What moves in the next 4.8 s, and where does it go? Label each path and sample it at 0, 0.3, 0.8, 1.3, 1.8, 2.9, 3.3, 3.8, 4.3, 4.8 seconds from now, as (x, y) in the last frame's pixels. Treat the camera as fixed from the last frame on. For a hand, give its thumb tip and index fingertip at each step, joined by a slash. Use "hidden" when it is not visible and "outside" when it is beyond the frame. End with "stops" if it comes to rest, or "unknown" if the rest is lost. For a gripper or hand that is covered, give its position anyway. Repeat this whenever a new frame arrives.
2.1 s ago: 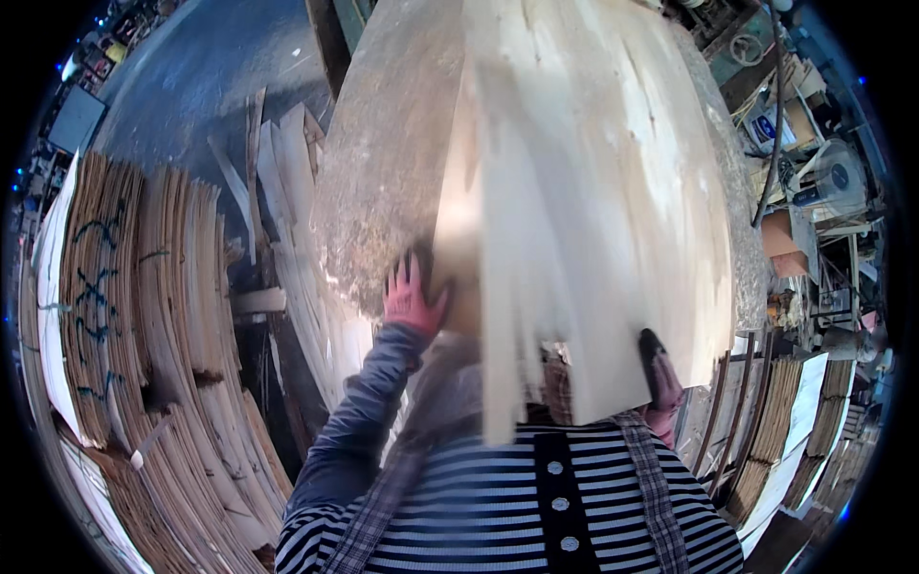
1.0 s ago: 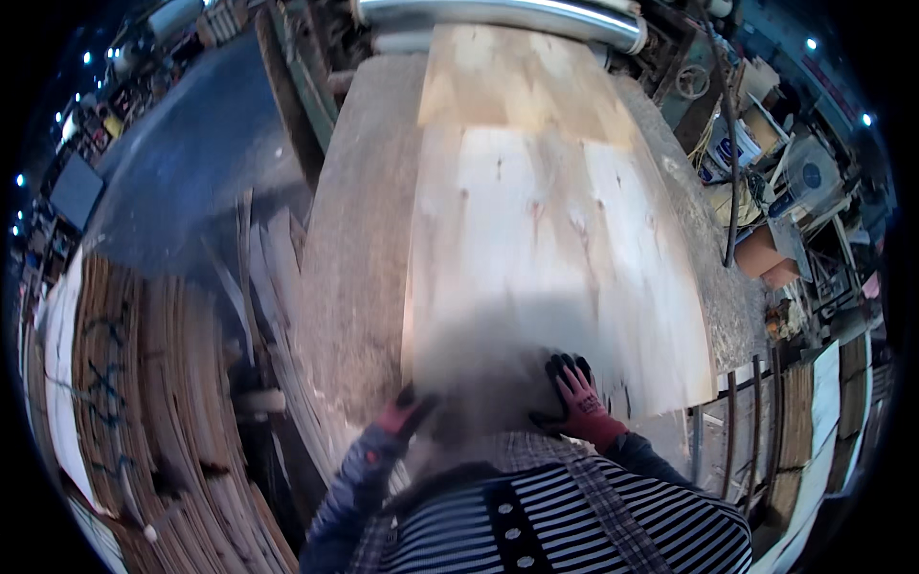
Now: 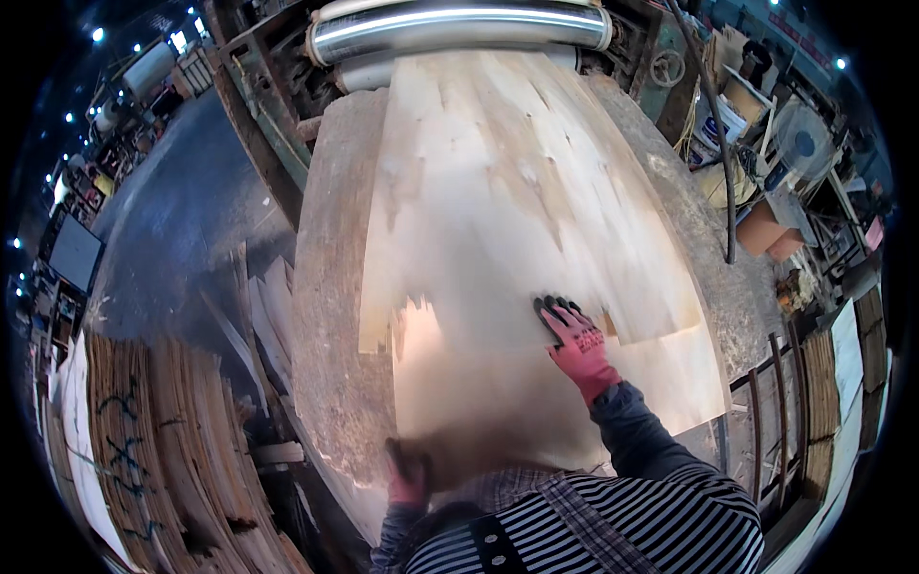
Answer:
notched veneer sheet with brown streaks: (510, 194) (504, 175) (537, 253) (516, 344) (576, 341) stops
left hand: (423, 462)/(395, 443) (418, 465)/(395, 441) (423, 462)/(407, 441) (270, 552)/(291, 508) outside unknown
right hand: (552, 347)/(546, 311) (540, 324)/(537, 287) (562, 459)/(559, 423) (516, 478)/(514, 438) (503, 495)/(490, 465) unknown

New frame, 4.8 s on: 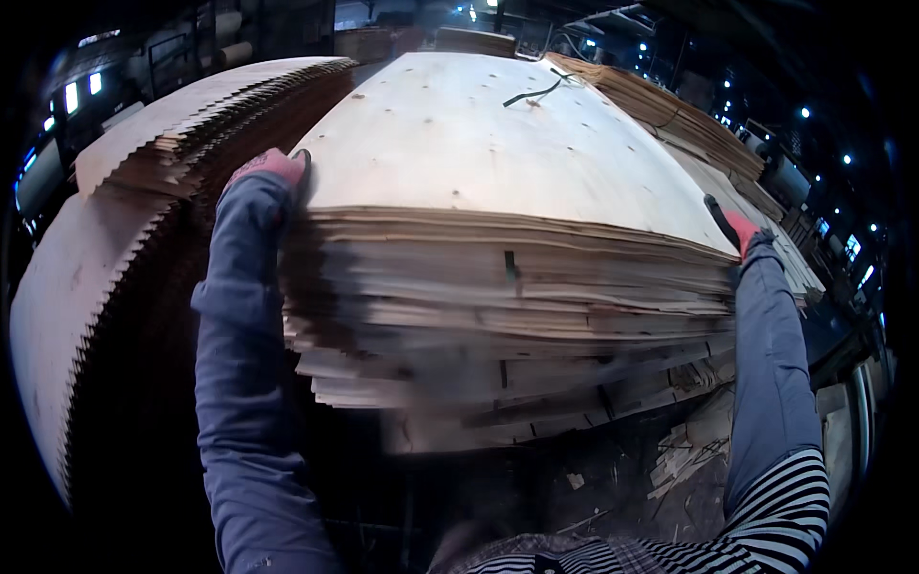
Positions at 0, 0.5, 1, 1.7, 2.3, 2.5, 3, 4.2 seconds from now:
bundle of veneer sheets: (495, 151) (516, 242) (510, 420) (524, 323) (486, 298) (498, 294) (673, 305) hidden
green tie string: (543, 90) hidden hidden (576, 74) (627, 471) (617, 467) (688, 518) hidden
veneer sheet with dark round knots: (495, 141) (527, 218) (511, 422) (527, 324) (488, 298) (499, 294) (675, 306) hidden
left hand: (300, 150)/(268, 165) (160, 278)/(151, 271) outside (417, 445)/(403, 436) (260, 409)/(289, 400) (265, 410)/(292, 398) (577, 367)/(560, 357) (844, 379)/(838, 381)
right hand: (707, 200)/(702, 215) (750, 329)/(743, 320) (710, 530)/(714, 509) (627, 517)/(628, 509) (696, 392)/(679, 384) (703, 403)/(686, 395) (771, 474)/(762, 464) unknown

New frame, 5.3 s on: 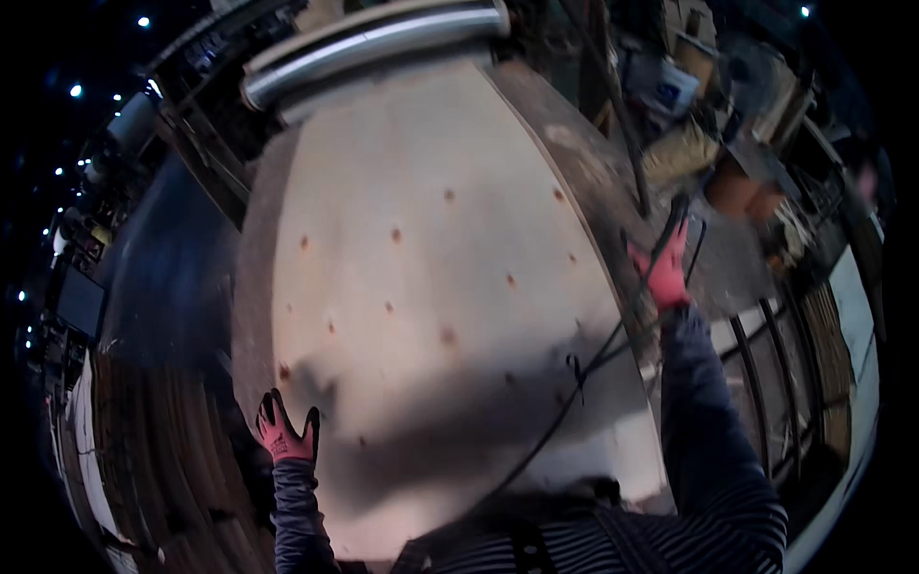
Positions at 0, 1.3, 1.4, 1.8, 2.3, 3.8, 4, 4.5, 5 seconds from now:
bundle of veneer sheets: (445, 301) (418, 346) (420, 316) (403, 303) (402, 326) (361, 288) stops
veneer sheet with dark round knots: (445, 287) (403, 345) (408, 311) (390, 296) (406, 307) (301, 127) hidden hidden hidden
veneer sheet with rows of small knots: hidden hidden hidden hidden hidden (389, 274) (371, 285) (344, 274) (351, 163)
left hand: (308, 418)/(270, 393) (326, 542)/(330, 521) (317, 519)/(323, 500) (318, 482)/(319, 472) (305, 430)/(285, 402) (307, 432)/(303, 410) (303, 440)/(297, 415) (319, 457)/(305, 435) (297, 443)/(296, 433)
right hand: (638, 243)/(684, 211) (612, 489)/(592, 463) (625, 456)/(588, 435) (604, 410)/(570, 423) (513, 445)/(508, 403) (461, 431)/(455, 378) (486, 443)/(489, 401) (455, 422)/(426, 379) (385, 255)/(382, 223)

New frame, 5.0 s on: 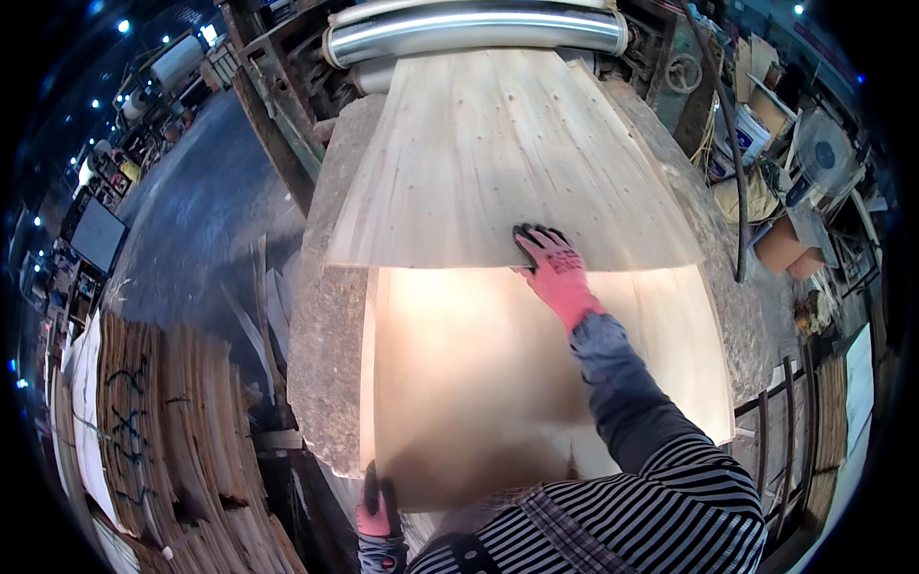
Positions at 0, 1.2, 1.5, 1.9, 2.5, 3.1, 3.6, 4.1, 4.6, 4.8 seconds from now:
smooth cream veneer sheet: (517, 373) (449, 343) (460, 214) (473, 148) hidden hidden hidden hidden hidden hidden
smooth cream veneer sheet: hidden hidden (498, 418) (498, 418) (472, 425) (460, 230) (474, 151) hidden hidden hidden
whitish veneer sheet with two brown marks: hidden hidden hidden hidden (356, 467) (356, 467) (356, 467) (426, 445) (439, 335) (488, 236)
left hand: (385, 479)/(377, 462) (412, 498)/(390, 471) (411, 508)/(386, 478) (395, 495)/(373, 469) (413, 566)/(420, 525) (390, 486)/(375, 461) (396, 471)/(381, 452) (444, 545)/(451, 502) (407, 486)/(380, 459) (414, 486)/(382, 456)
right hand: (524, 275)/(527, 238) (577, 495)/(589, 461) (541, 347)/(543, 309) (490, 350)/(498, 301) (631, 525)/(649, 486) (543, 376)/(538, 332) (489, 331)/(496, 283) (616, 479)/(628, 449) (566, 465)/(557, 427) (548, 376)/(544, 333)

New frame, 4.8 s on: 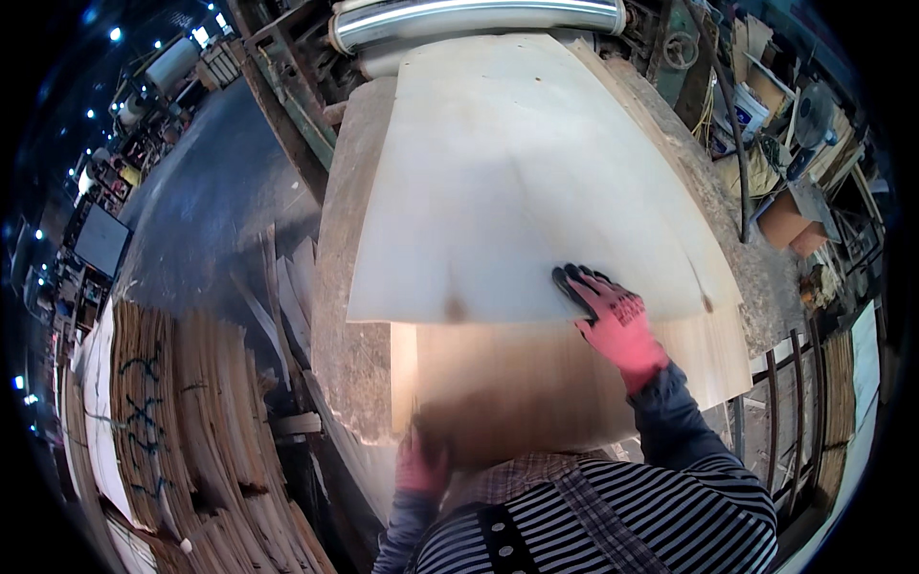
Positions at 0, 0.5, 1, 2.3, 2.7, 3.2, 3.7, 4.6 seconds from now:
whitish veneer sheet with two brown marks: (524, 179) (509, 127) hidden hidden hidden hidden hidden hidden
tan fine-grained veneer sheet: (546, 380) (546, 380) (574, 313) (517, 96) hidden hidden hidden hidden
pale veneer sheet with knots at one end: hidden hidden (424, 376) (424, 376) (505, 370) (508, 247) (526, 141) (505, 55)
pale streaked veneer sheet: hidden hidden hidden hidden (417, 360) (417, 360) (417, 360) (569, 272)
left hand: (447, 448)/(415, 418) (433, 443)/(414, 420) (491, 468)/(505, 431) (450, 431)/(430, 404) (496, 484)/(460, 405) (463, 447)/(435, 410) (450, 436)/(416, 406) (459, 391)/(458, 375)
right hand: (578, 322)/(573, 280) (513, 293)/(513, 247) (630, 437)/(639, 406) (527, 356)/(531, 305) (623, 450)/(645, 410) (599, 404)/(603, 365) (537, 259)/(539, 232) (583, 454)/(600, 401)

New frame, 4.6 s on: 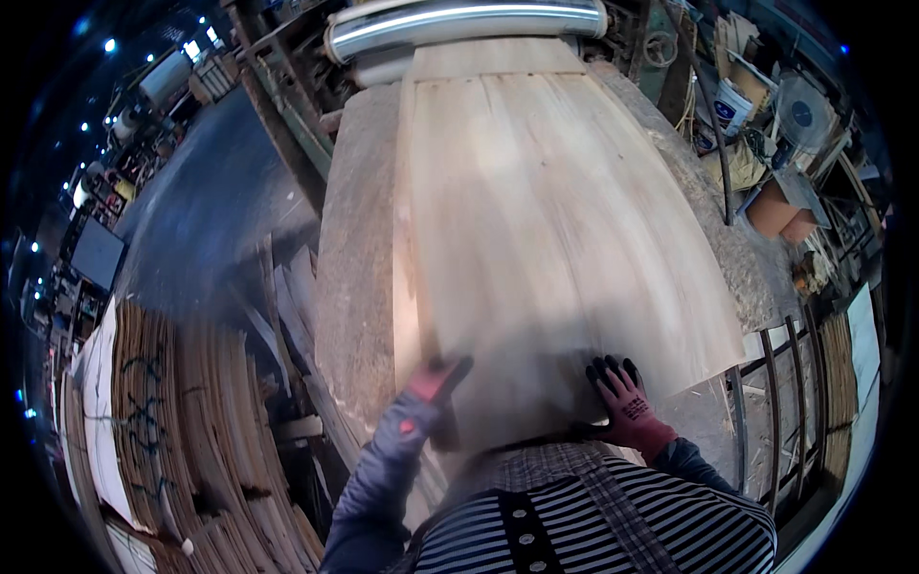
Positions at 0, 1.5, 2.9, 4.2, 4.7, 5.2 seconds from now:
pale streaked veneer sheet: (560, 237) (498, 75) hidden hidden hidden hidden
veneer sheet with wavy grain: hidden (547, 252) (546, 276) (505, 73) hidden hidden
white veneer sheet with brown stripes: hidden hidden hidden (551, 251) (511, 302) (516, 155)
left hand: (462, 369)/(460, 355) (443, 424)/(418, 393) (445, 397)/(459, 374) (442, 399)/(425, 379) (463, 437)/(461, 394) (468, 410)/(451, 396)
right hand: (586, 430)/(599, 375) (565, 356)/(571, 313) (594, 421)/(612, 360) (577, 427)/(590, 378) (648, 426)/(658, 396) (551, 275)/(544, 244)

